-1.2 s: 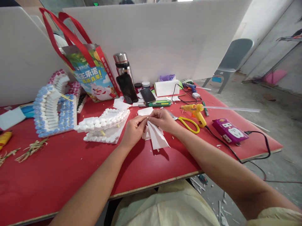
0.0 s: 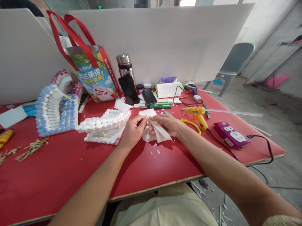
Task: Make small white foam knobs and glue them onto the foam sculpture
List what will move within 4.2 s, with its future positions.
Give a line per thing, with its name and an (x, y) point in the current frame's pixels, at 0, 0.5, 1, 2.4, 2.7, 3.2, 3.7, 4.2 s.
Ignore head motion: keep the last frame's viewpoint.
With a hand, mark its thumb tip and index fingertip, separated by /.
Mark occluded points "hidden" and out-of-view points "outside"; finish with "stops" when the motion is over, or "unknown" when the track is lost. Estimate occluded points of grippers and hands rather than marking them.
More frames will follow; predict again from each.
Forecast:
thin white foam piece: (159, 131) (159, 131) (157, 131) (154, 130) (153, 129) (156, 129) (159, 128) (157, 131)

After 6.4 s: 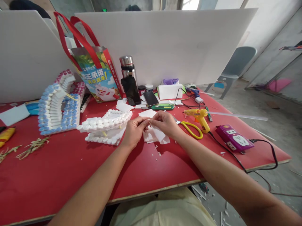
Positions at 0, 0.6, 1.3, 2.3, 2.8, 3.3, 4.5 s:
thin white foam piece: (158, 131) (160, 129) (154, 128) (153, 125) stops

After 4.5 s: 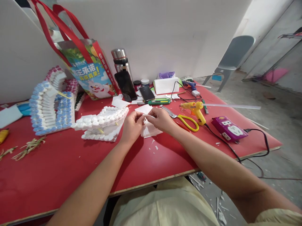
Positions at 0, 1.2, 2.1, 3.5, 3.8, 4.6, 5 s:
left hand: (146, 116)/(145, 117) (148, 119)/(149, 119) (148, 118)/(148, 117) (148, 117)/(146, 115) (149, 117)/(149, 117) (149, 121)/(149, 118) (149, 118)/(148, 117)

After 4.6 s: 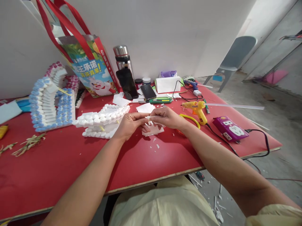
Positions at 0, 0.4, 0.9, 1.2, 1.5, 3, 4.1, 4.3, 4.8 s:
thin white foam piece: (150, 119) (150, 117) (151, 117) (154, 120) (156, 120) (150, 119) (150, 117) (150, 117) (151, 115)
right hand: (151, 119)/(153, 122) (150, 116)/(152, 120) (150, 118)/(151, 122) (149, 111)/(152, 120) (152, 109)/(148, 119) (150, 119)/(153, 123) (153, 116)/(153, 118) (152, 118)/(152, 120) (150, 115)/(151, 118)

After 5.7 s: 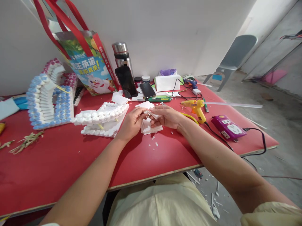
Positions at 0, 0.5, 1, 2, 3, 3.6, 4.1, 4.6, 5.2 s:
thin white foam piece: (151, 114) (153, 115) (149, 114) (147, 112) (147, 113) (147, 111) (146, 113) (145, 112) (145, 116)
right hand: (150, 110)/(150, 114) (151, 106)/(150, 114) (148, 115)/(152, 115) (147, 114)/(150, 117) (147, 114)/(151, 116) (150, 101)/(148, 111) (147, 111)/(147, 113) (146, 113)/(151, 115) (148, 117)/(150, 119)

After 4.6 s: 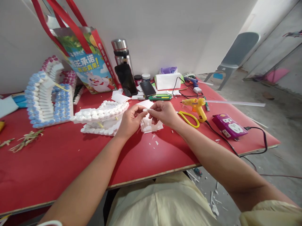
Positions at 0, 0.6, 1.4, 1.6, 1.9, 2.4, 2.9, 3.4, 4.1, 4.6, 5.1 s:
thin white foam piece: (146, 110) (146, 114) (148, 115) (148, 115) (146, 113) (146, 112) (145, 114) (146, 111) (137, 110) (143, 110) (141, 110)
yellow hot glue gun: (198, 105) (198, 105) (198, 105) (198, 105) (198, 105) (198, 105) (198, 105) (198, 105) (198, 105) (197, 105) (191, 91)
left hand: (148, 112)/(148, 111) (150, 117)/(149, 113) (147, 112)/(146, 116) (148, 113)/(147, 115) (149, 115)/(147, 114) (149, 112)/(146, 113) (150, 115)/(149, 111) (149, 113)/(149, 111) (138, 110)/(140, 110) (142, 112)/(144, 110) (143, 111)/(143, 110)
right hand: (146, 111)/(151, 114) (149, 116)/(150, 117) (150, 101)/(152, 114) (147, 111)/(151, 114) (147, 113)/(151, 115) (148, 112)/(149, 115) (147, 114)/(148, 118) (149, 112)/(151, 116) (195, 118)/(194, 119) (199, 115)/(201, 113) (182, 100)/(184, 104)

